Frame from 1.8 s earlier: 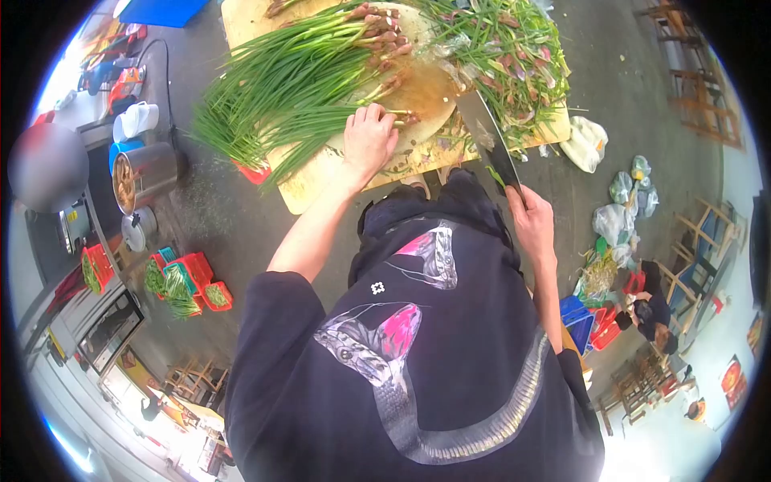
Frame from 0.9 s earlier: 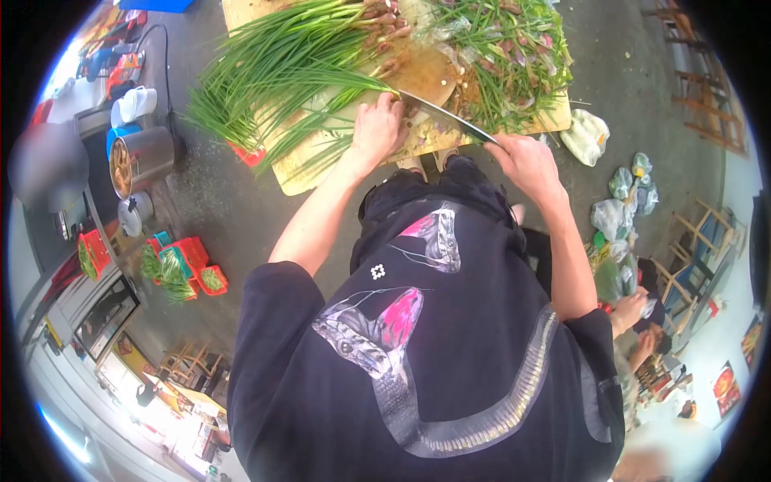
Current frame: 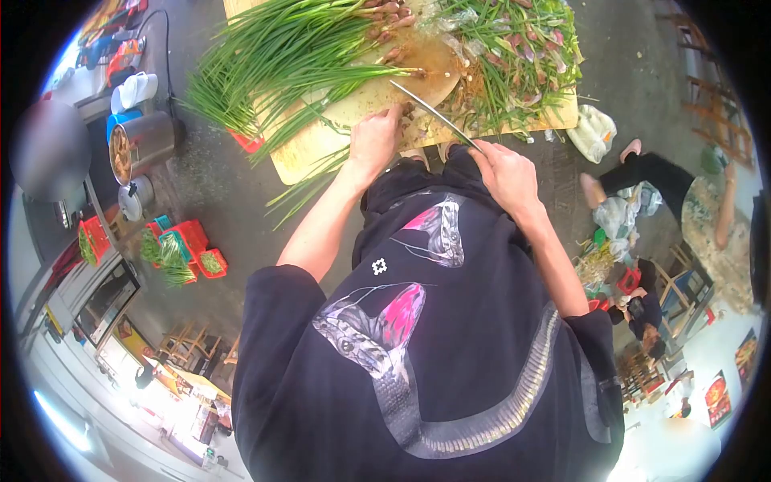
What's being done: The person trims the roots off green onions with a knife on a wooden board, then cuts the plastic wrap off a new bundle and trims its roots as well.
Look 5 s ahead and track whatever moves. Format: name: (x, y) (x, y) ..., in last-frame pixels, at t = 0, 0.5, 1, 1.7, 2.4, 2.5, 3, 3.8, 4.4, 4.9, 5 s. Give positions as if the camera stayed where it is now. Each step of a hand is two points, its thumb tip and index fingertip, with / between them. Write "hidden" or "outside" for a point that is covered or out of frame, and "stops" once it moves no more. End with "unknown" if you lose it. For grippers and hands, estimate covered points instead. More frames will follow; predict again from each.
steel cleaver: (438, 117) (428, 123) (430, 124) (433, 125) (423, 117) (431, 120) (498, 100) (485, 115) (484, 106) (475, 114) (475, 113)
loose green onion: (337, 76) (337, 76) (337, 76) (337, 76) (337, 76) (337, 76) (337, 76) (328, 83) (337, 99) stops
left hand: (395, 127)/(398, 115) (404, 122)/(401, 114) (401, 125)/(402, 113) (401, 122)/(401, 115) (401, 120)/(398, 116) (400, 120)/(396, 117) (359, 67)/(358, 52) (407, 80)/(409, 65) (414, 106)/(412, 97) (421, 112)/(422, 101) (421, 110)/(421, 97)
right hand: (475, 153)/(477, 144) (468, 159)/(471, 151) (468, 161)/(472, 154) (475, 160)/(477, 156) (463, 150)/(465, 142) (469, 152)/(471, 144) (521, 151)/(522, 145) (505, 160)/(503, 157) (502, 153)/(502, 152) stops

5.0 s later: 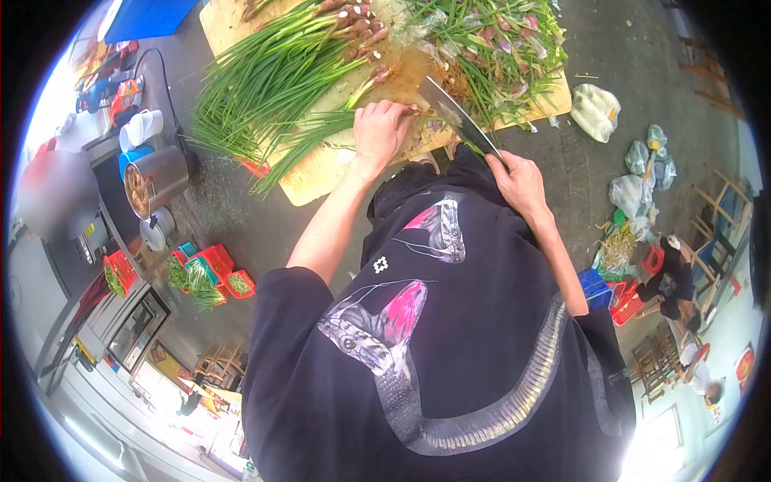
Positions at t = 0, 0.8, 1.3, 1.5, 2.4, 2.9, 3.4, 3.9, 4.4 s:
steel cleaver: (461, 117) (460, 117) (464, 117) (462, 116) (459, 119) (463, 120) (468, 119) (458, 124) (446, 129)
loose green onion: (335, 122) (337, 135) (338, 140) (340, 139) (342, 136) (345, 135) (343, 132) (342, 144) (343, 158)
left hand: (410, 121)/(407, 109) (403, 106)/(400, 96) (398, 106)/(395, 96) (403, 107)/(398, 99) (415, 110)/(402, 110) (420, 120)/(407, 117) (413, 114)/(399, 111) (408, 124)/(401, 118) (406, 123)/(399, 117)

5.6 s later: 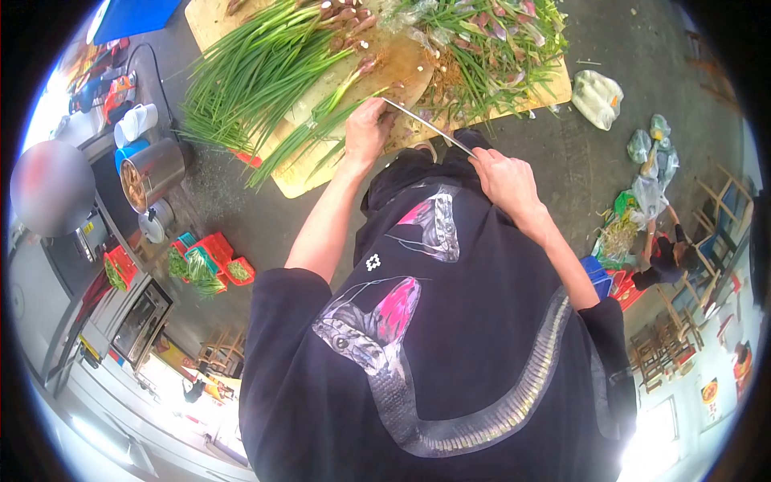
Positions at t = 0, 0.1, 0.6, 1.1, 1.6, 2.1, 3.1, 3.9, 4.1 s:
steel cleaver: (431, 128) (433, 128) (426, 124) (454, 119) (468, 106) (454, 105) (427, 104) (424, 99) (450, 89)
loose green onion: (336, 148) (336, 150) (336, 149) (335, 150) (289, 100) hidden hidden hidden hidden
thin green onion: (323, 124) (323, 124) (323, 124) (323, 124) (323, 124) (330, 123) (367, 166) (363, 164) (349, 144)
left hand: (394, 115)/(392, 107) (395, 115)/(392, 108) (392, 118)/(391, 110) (391, 114)/(390, 105) (354, 51)/(352, 39) (400, 85)/(395, 80) (400, 92)/(387, 95) (401, 95)/(389, 93) (395, 96)/(391, 91)
right hand: (473, 161)/(483, 161) (474, 162)/(483, 162) (466, 156)/(476, 158) (487, 155)/(493, 159) (493, 153)/(495, 157) (480, 149)/(483, 153) (461, 144)/(469, 146) (455, 138)/(467, 143) (473, 130)/(483, 139)

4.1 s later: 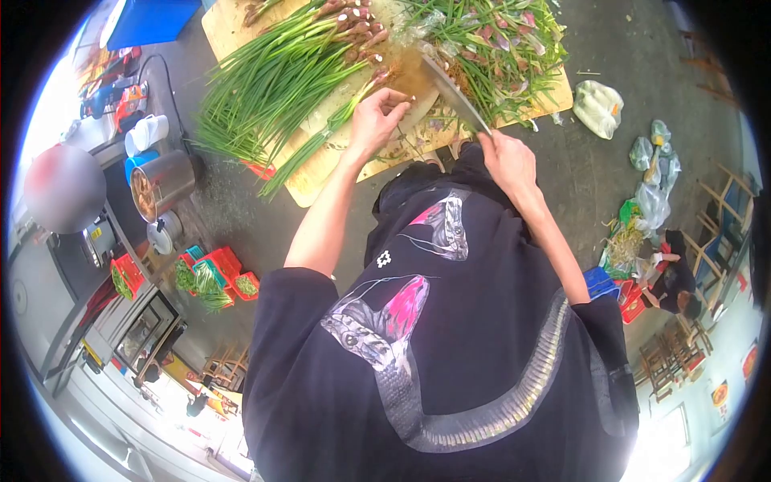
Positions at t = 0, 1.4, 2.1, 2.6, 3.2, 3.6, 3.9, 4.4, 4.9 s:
steel cleaver: (459, 99) (461, 94) (385, 70) (343, 106) (338, 119) (329, 123) (331, 112) (346, 104) (333, 117)
left hand: (408, 106)/(404, 101) (376, 111)/(371, 100) (369, 130)/(370, 123) (365, 137)/(360, 132) (362, 136)/(351, 135) (363, 137)/(352, 137) (365, 139)/(354, 139) (376, 132)/(364, 130) (377, 131)/(365, 131)
right hand: (482, 137)/(492, 147) (482, 133)/(491, 139) (431, 93)/(428, 89) (390, 107)/(395, 109) (381, 110)/(382, 110) (374, 114)/(375, 113) (371, 111)/(368, 108) (389, 108)/(391, 109) (376, 116)/(372, 114)

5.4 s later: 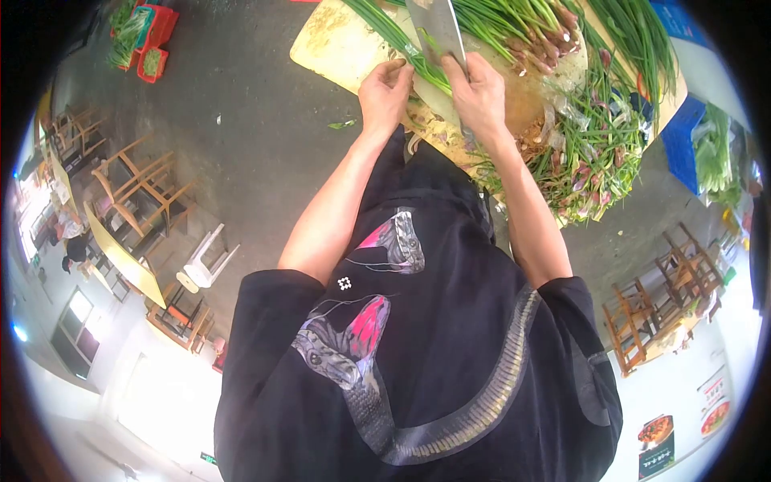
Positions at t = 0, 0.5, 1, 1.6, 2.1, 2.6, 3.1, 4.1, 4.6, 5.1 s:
steel cleaver: (438, 30) (423, 24) (417, 23) (407, 20) (461, 20) (417, 23) (420, 19) (550, 164) (506, 152) (491, 153)
small bundle of green onions: (414, 55) (410, 52) (410, 51) (405, 51) (417, 58) (411, 50) (409, 49) (428, 54) (445, 83) (441, 82)
left hand: (410, 69)/(402, 65) (413, 65)/(409, 65) (416, 62)/(411, 66) (415, 64)/(411, 66) (415, 65)/(413, 69) (414, 62)/(411, 68) (413, 61)/(414, 68) (464, 76)/(468, 64) (479, 95)/(473, 65) (476, 95)/(467, 71)
right hand: (446, 61)/(446, 61) (428, 52)/(430, 52) (427, 56)/(429, 53) (414, 47)/(420, 49) (466, 52)/(466, 53) (431, 59)/(433, 57) (431, 54)/(435, 53) (533, 213)/(532, 213) (498, 201)/(495, 210) (477, 187)/(465, 184)

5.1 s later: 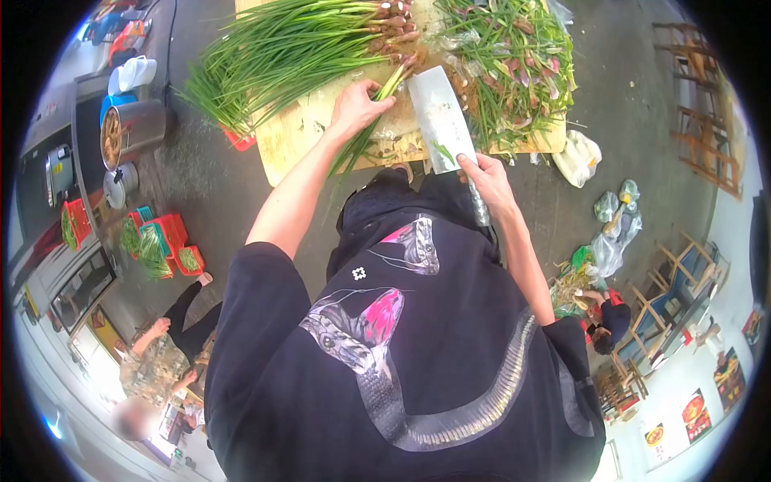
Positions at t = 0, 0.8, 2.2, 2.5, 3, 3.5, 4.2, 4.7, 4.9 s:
steel cleaver: (443, 125) (442, 130) (447, 105) (395, 108) (473, 104) (464, 123) (438, 130) stops
small bundle of green onions: (370, 116) (378, 108) (315, 134) (308, 130) (335, 102) (340, 99) (368, 115) (375, 121) (375, 121)
single green onion with reddish bulb: hidden hidden hidden hidden hidden hidden (344, 78) (342, 60) (332, 87)
left hand: (395, 101)/(378, 93) (398, 100)/(382, 89) (319, 115)/(322, 114) (314, 111)/(311, 104) (353, 91)/(343, 85) (383, 92)/(380, 85) (396, 78)/(383, 72) (395, 63)/(383, 54) (387, 81)/(378, 87)
right hand: (458, 156)/(453, 163) (458, 160)/(452, 168) (461, 148)/(460, 149) (414, 140)/(414, 145) (477, 139)/(474, 148) (482, 159)/(480, 175) (453, 161)/(451, 176) stops

